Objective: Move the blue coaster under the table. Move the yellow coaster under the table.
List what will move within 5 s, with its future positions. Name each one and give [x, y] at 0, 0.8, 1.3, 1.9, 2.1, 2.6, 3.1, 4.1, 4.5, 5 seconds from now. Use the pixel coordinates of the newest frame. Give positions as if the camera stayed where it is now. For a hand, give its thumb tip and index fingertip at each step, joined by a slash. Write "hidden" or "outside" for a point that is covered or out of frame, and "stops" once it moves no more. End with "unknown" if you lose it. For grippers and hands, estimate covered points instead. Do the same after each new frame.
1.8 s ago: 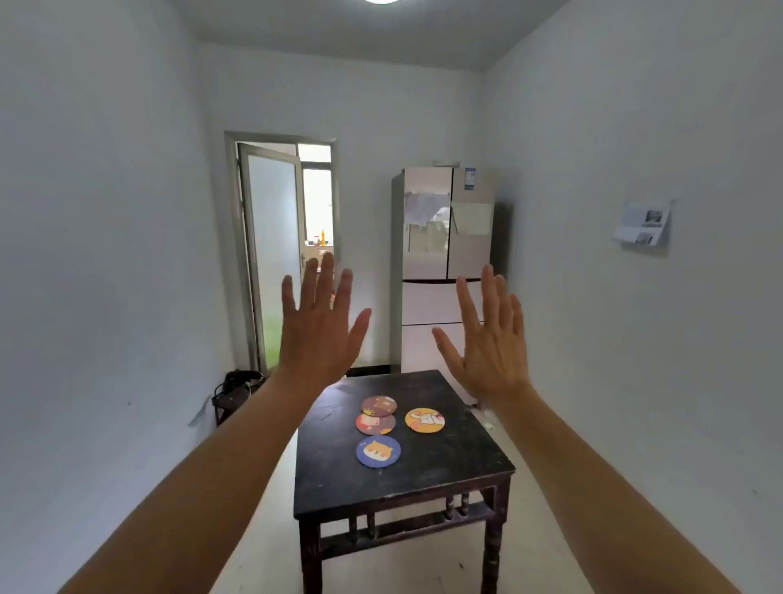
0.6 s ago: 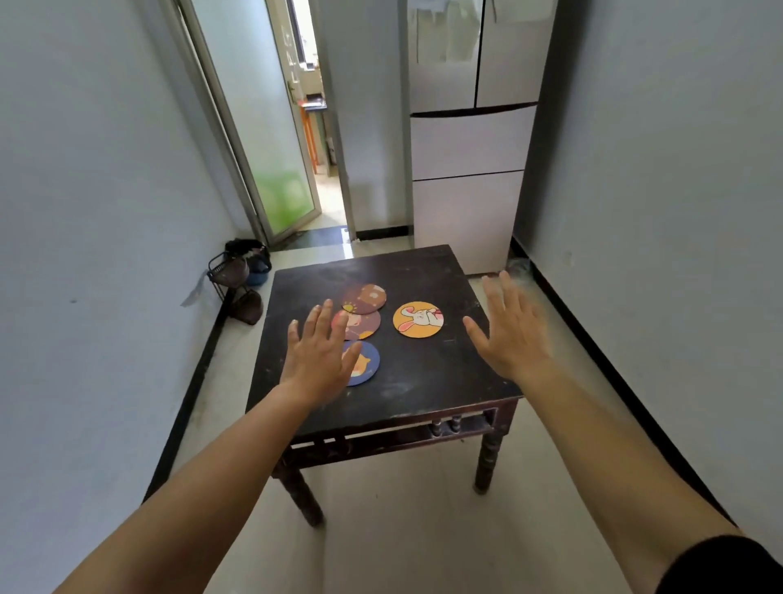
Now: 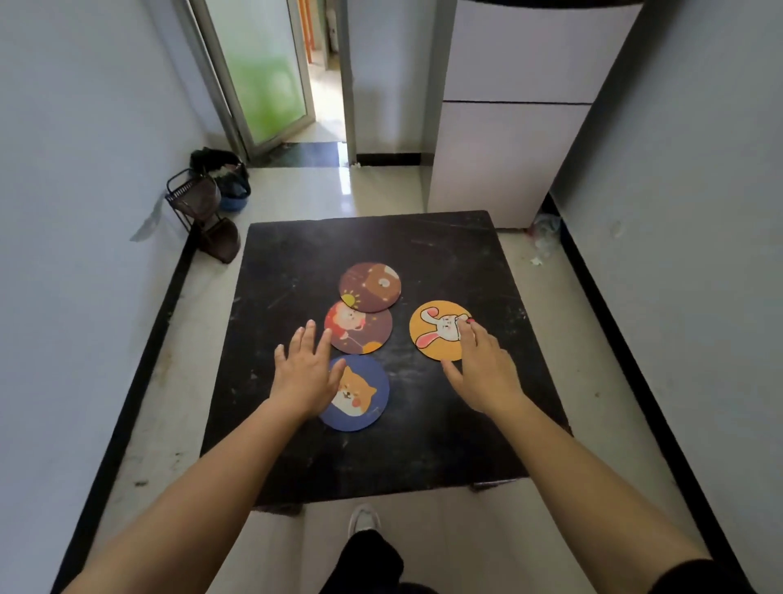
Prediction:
blue dog coaster: [352, 393] [360, 397] [389, 423] [385, 432] stops
yellow rabbit coaster: [442, 329] [442, 329] [442, 329] [442, 329] [442, 329] [442, 329] [442, 329] [442, 329] [447, 328] [485, 315]
left hand: [343, 359]/[324, 328] [329, 398]/[315, 391] [352, 435]/[346, 440] [347, 441]/[340, 446] [345, 437]/[334, 441] [418, 310]/[405, 283] [522, 307]/[499, 282] [456, 322]/[429, 339] [452, 338]/[434, 356] [497, 337]/[487, 343]
right hand: [441, 359]/[463, 318] [396, 403]/[396, 396] [421, 411]/[421, 395] [423, 431]/[421, 407] [422, 428]/[421, 403] [513, 329]/[526, 299] [612, 299]/[618, 269] [492, 272]/[474, 239] [457, 307]/[441, 296] [484, 284]/[476, 289]

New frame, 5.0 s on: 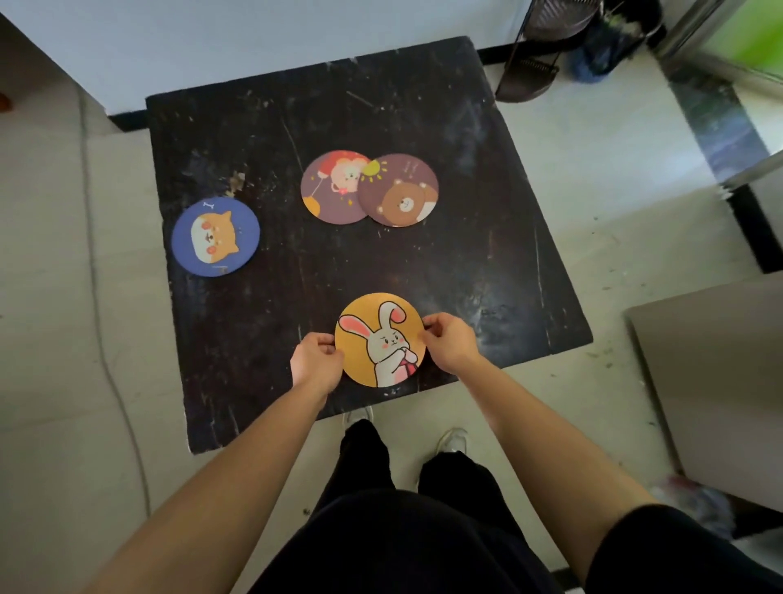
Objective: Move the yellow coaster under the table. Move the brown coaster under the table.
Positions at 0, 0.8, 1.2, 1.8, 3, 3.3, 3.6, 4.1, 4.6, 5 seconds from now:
brown bear and sun coaster: [398, 190] [398, 190] [398, 190] [398, 190] [398, 190] [398, 190] [398, 190] [404, 185] [468, 179] [480, 178]
left hand: [338, 350]/[333, 339] [347, 317]/[330, 295] [413, 127]/[388, 63] [676, 101]/[640, 48] [478, 66]/[427, 72] [411, 143]/[386, 186] [416, 180]/[396, 212] [417, 204]/[408, 227] [498, 195]/[498, 203] [507, 195]/[513, 202]
right hand: [423, 332]/[420, 325] [439, 314]/[444, 290] [568, 154]/[616, 97] outside [499, 2]/outside [418, 62]/[388, 50] [414, 125]/[392, 130] [409, 151]/[395, 156] [450, 151]/[434, 151] [467, 147]/[454, 151]

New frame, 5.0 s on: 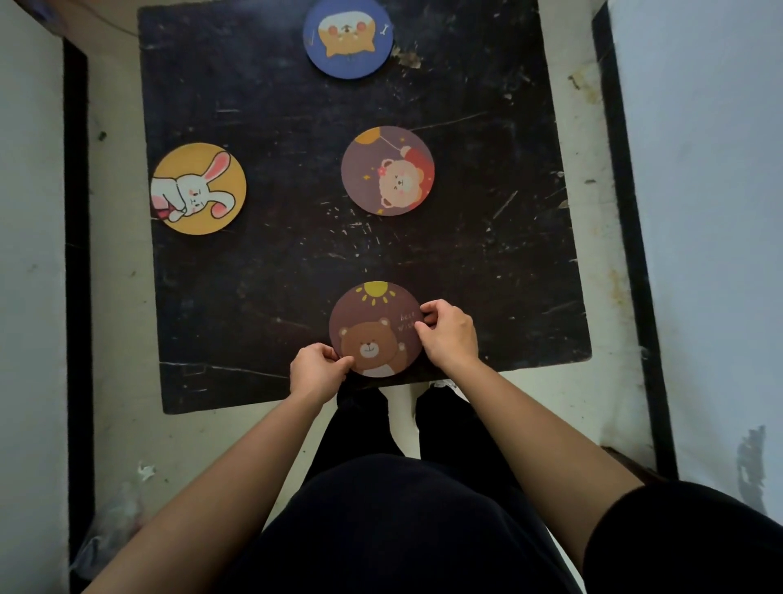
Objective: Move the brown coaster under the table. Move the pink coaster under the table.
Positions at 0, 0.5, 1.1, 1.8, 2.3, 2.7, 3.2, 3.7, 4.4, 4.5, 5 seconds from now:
pink bear and balloon coaster: [388, 170] [388, 170] [388, 170] [388, 170] [388, 170] [388, 170] [395, 170] [436, 126] [527, 159] stops
left hand: [351, 357]/[343, 363] [342, 301]/[318, 288] [458, 157]/[430, 128] [706, 99]/[650, 59] [538, 43]/[478, 41] [411, 144]/[370, 178] [395, 187]/[402, 204] [451, 172]/[454, 174] [546, 194]/[564, 191] [544, 194]/[538, 196] [560, 189]/[521, 206]
right hand: [419, 320]/[423, 308] [440, 284]/[451, 272] [657, 167]/[677, 149] outside outside [426, 35]/outside [394, 130]/[378, 130] [434, 79]/[432, 86] [522, 113]/[495, 113] [521, 119]/[490, 118] [540, 126]/[504, 133]

